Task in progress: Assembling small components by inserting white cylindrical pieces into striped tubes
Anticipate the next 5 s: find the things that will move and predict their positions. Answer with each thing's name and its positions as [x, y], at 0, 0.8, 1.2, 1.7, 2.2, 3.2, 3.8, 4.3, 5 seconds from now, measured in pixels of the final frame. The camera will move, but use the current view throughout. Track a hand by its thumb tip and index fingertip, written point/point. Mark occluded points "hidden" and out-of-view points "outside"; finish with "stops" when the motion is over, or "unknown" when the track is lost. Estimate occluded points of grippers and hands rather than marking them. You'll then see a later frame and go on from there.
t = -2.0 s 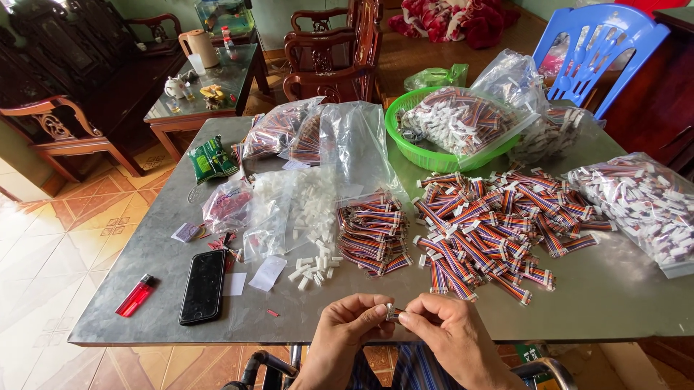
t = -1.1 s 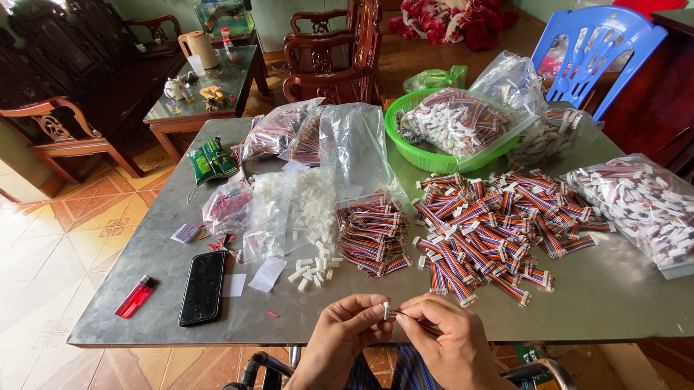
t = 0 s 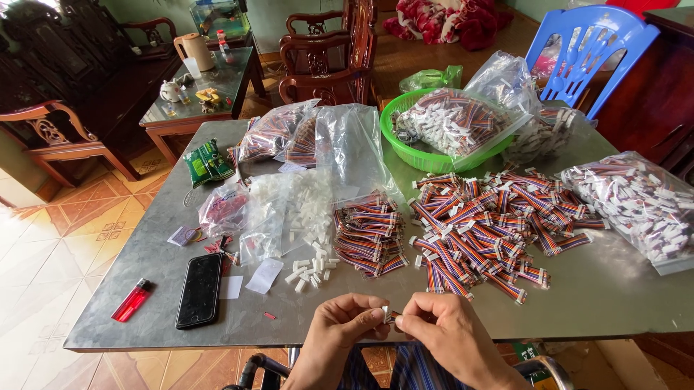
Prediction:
striped ribbon cable: [399, 316] [397, 314] [395, 310] [404, 310] [402, 309] [395, 311] [392, 310] [389, 312] [416, 298]
small white plastic connector: [386, 314] [386, 313] [385, 309] [383, 308] [380, 307] [379, 310] [381, 307] [390, 300] [400, 291]
right hand: [398, 319]/[411, 336] [395, 315]/[411, 330] [395, 309]/[406, 326] [390, 311]/[393, 325] [386, 314]/[392, 322] [386, 314]/[390, 324] [384, 311]/[383, 320] [382, 316]/[383, 324] [407, 298]/[413, 313]

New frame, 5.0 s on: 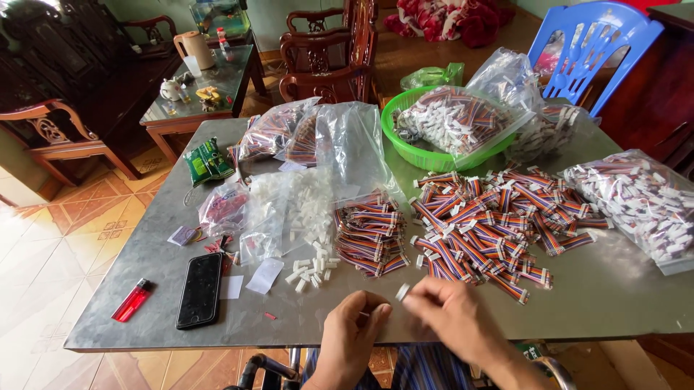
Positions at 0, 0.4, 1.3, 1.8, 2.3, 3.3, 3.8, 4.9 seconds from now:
striped ribbon cable: [394, 264] [388, 268] [409, 288] [405, 313] [397, 328] [410, 298] [408, 303] [404, 309]
left hand: [386, 307]/[386, 309] [386, 300]/[367, 266] [408, 323]/[405, 322] [404, 338]/[400, 342] [398, 316]/[395, 320] [368, 295]/[346, 285] [346, 285]/[338, 285] [385, 300]/[391, 299]
right hand: [409, 298]/[416, 313] [398, 272]/[397, 264] [397, 310]/[397, 316] [401, 309]/[399, 310] [386, 327]/[391, 335] [409, 301]/[407, 312] [407, 303]/[412, 318] [402, 310]/[411, 327]

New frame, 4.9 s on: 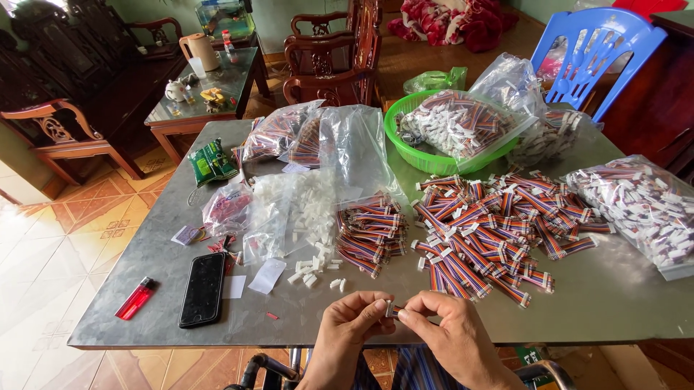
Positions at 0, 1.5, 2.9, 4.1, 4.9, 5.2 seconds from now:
left hand: [385, 302]/[392, 301] [386, 310]/[390, 302] [384, 307]/[388, 318] [380, 301]/[382, 317] [349, 293]/[348, 289] [375, 296]/[375, 290]
right hand: [403, 313]/[411, 329] [396, 321]/[405, 327] [390, 315]/[392, 328] [387, 318]/[399, 329] [381, 265]/[379, 273] [379, 292]/[381, 292]

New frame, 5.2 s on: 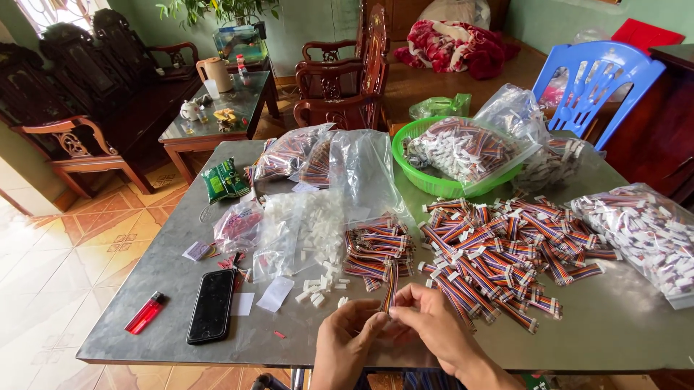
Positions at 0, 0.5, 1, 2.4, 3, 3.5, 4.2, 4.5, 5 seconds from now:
striped ribbon cable: [389, 290] [417, 307] [412, 326] [399, 334] [419, 324] [414, 328] [411, 329] [409, 334] [408, 337]
small white plastic connector: hidden hidden hidden hidden hidden [386, 320] [395, 325] [398, 330] [397, 332]
left hand: [384, 315]/[383, 309] [402, 337]/[404, 339] [408, 350]/[408, 354] [393, 326]/[389, 339] [348, 297]/[352, 301] [383, 317]/[387, 312] [392, 322]/[395, 319] [394, 328]/[397, 325] [393, 330]/[396, 325]
right hand: [388, 311]/[390, 311] [405, 319]/[415, 330] [403, 337]/[407, 343] [397, 337]/[399, 350] [414, 324]/[418, 341] [410, 328]/[407, 335] [409, 329]/[410, 339] [410, 333]/[416, 353] [410, 337]/[413, 353]

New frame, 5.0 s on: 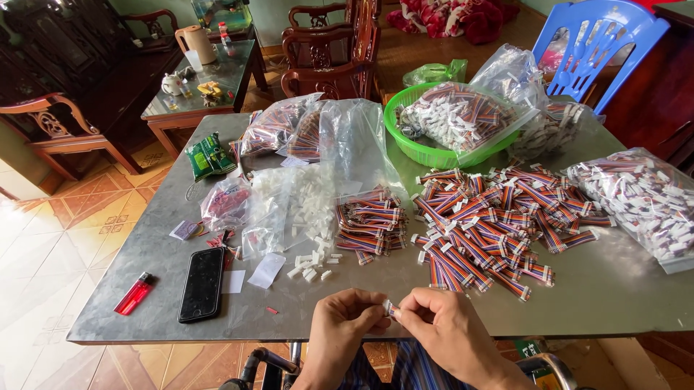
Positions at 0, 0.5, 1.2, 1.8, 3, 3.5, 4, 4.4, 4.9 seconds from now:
striped ribbon cable: [398, 312] [397, 308] [403, 305] [404, 307] [402, 307] [394, 308] [389, 310] [392, 318] [400, 332]
small white plastic connector: [387, 307] [386, 305] [386, 303] [386, 304] [383, 304] [382, 301] [379, 303] [374, 297] [375, 303]
right hand: [400, 312]/[404, 327] [397, 304]/[406, 321] [394, 301]/[406, 319] [393, 311]/[402, 324] [392, 309]/[399, 319] [394, 309]/[396, 320] [386, 310]/[392, 322] [384, 311]/[388, 323] [386, 314]/[397, 329]

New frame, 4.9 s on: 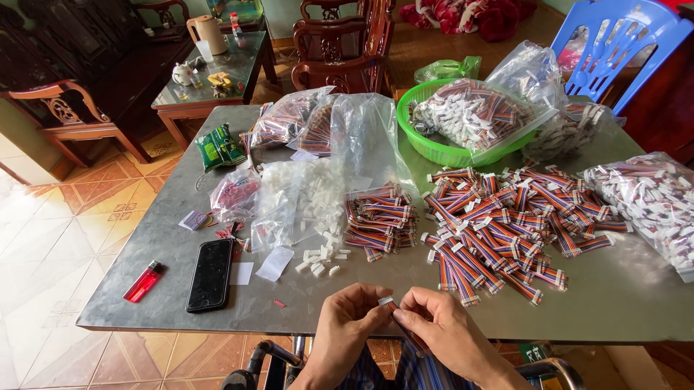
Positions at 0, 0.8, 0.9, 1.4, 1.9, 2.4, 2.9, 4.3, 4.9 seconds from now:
striped ribbon cable: [410, 330] [411, 334] [405, 325] [395, 307] [394, 305] [395, 306] [399, 305] [431, 305] [412, 315]
small white plastic connector: [385, 300] [389, 305] [389, 304] [384, 297] [387, 296] [389, 299] [387, 296] [417, 294] [399, 305]
left hand: [389, 306]/[393, 295] [394, 311]/[396, 301] [394, 312]/[396, 301] [386, 305]/[388, 293] [383, 294]/[388, 304] [389, 299]/[392, 311] [384, 294]/[384, 309] [380, 267]/[385, 250] [397, 300]/[395, 322]
right hand: [396, 311]/[407, 328] [402, 321]/[412, 330] [400, 320]/[413, 331] [391, 309]/[392, 315] [393, 306]/[394, 314] [393, 307]/[389, 316] [389, 308]/[394, 322] [421, 302]/[430, 323] [408, 317]/[415, 322]

